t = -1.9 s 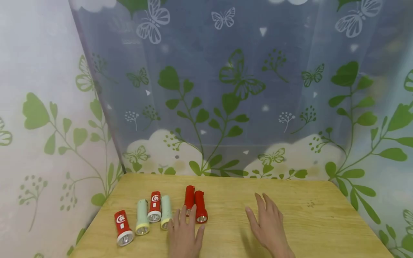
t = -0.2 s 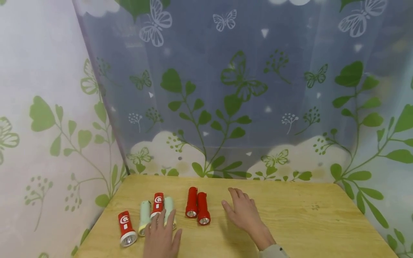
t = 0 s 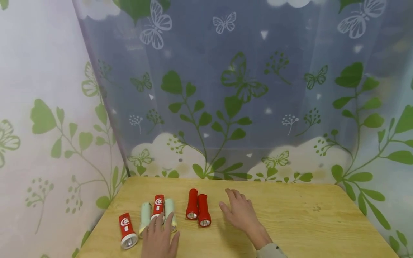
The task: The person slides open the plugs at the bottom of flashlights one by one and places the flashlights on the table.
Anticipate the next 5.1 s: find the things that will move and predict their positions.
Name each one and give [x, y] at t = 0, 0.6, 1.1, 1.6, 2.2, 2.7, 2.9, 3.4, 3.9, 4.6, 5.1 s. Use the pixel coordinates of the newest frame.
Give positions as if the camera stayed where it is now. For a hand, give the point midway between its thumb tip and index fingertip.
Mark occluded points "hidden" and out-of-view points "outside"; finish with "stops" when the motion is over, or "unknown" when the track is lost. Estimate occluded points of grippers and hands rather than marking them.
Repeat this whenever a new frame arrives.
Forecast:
red flashlight: [204, 210] [204, 210] [204, 210] [203, 209] [204, 209] [208, 202] [209, 200] [215, 198] [219, 197] [223, 197] [226, 200]
left hand: [178, 218] [171, 219] [168, 220] [167, 221] [169, 222] [171, 220] [172, 218] [178, 213] [192, 208] [199, 204] [206, 200]
right hand: [221, 192] [210, 193] [205, 194] [203, 198] [205, 200] [208, 193] [209, 191] [215, 188] [218, 186] [222, 185] [224, 189]

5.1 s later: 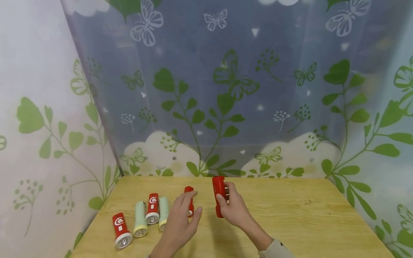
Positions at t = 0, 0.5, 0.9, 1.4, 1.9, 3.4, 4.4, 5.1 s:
left hand: [201, 196] [208, 188] [213, 184] [220, 181] [222, 180] stops

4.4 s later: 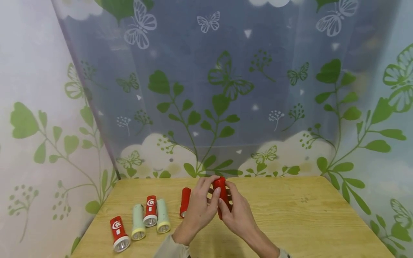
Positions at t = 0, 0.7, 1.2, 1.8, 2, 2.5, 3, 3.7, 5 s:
red flashlight: [222, 198] [222, 199] [226, 199] [232, 194] [234, 193] [238, 195] [241, 199] [248, 205] [253, 208]
left hand: [220, 180] [221, 181] [222, 179] [226, 190] [230, 192] [237, 195] [240, 200] [247, 204] [251, 209]
right hand: [218, 187] [218, 188] [222, 187] [229, 182] [232, 181] [235, 183] [239, 188] [245, 194] [250, 198]

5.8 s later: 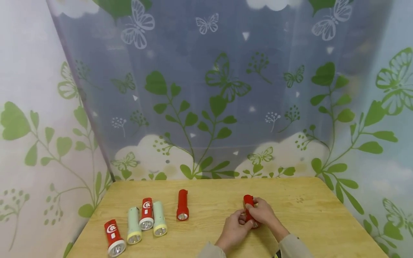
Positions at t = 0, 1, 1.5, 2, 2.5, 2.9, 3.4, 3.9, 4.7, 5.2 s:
left hand: [248, 211] [250, 211] [250, 213] [246, 210] [229, 202] [206, 201] [180, 201] [158, 205] [147, 209] [147, 209]
right hand: [248, 199] [249, 200] [250, 200] [254, 190] [245, 182] [231, 181] [212, 186] [197, 193] [186, 197] [185, 200]

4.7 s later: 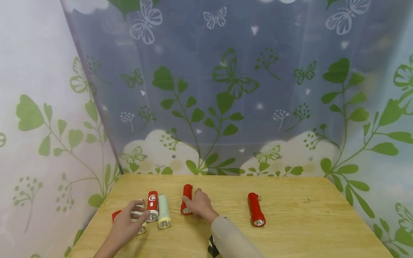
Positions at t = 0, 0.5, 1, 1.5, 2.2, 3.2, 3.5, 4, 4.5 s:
red flashlight: [187, 199] [187, 199] [188, 200] [189, 200] [195, 195] [206, 194] [209, 196] [212, 199] [215, 198]
left hand: [153, 203] [153, 203] [154, 202] [159, 200] [174, 191] [195, 179] [201, 177] [208, 178] [211, 178]
right hand: [191, 193] [189, 196] [190, 197] [190, 198] [196, 192] [206, 190] [209, 192] [211, 193] [214, 194]

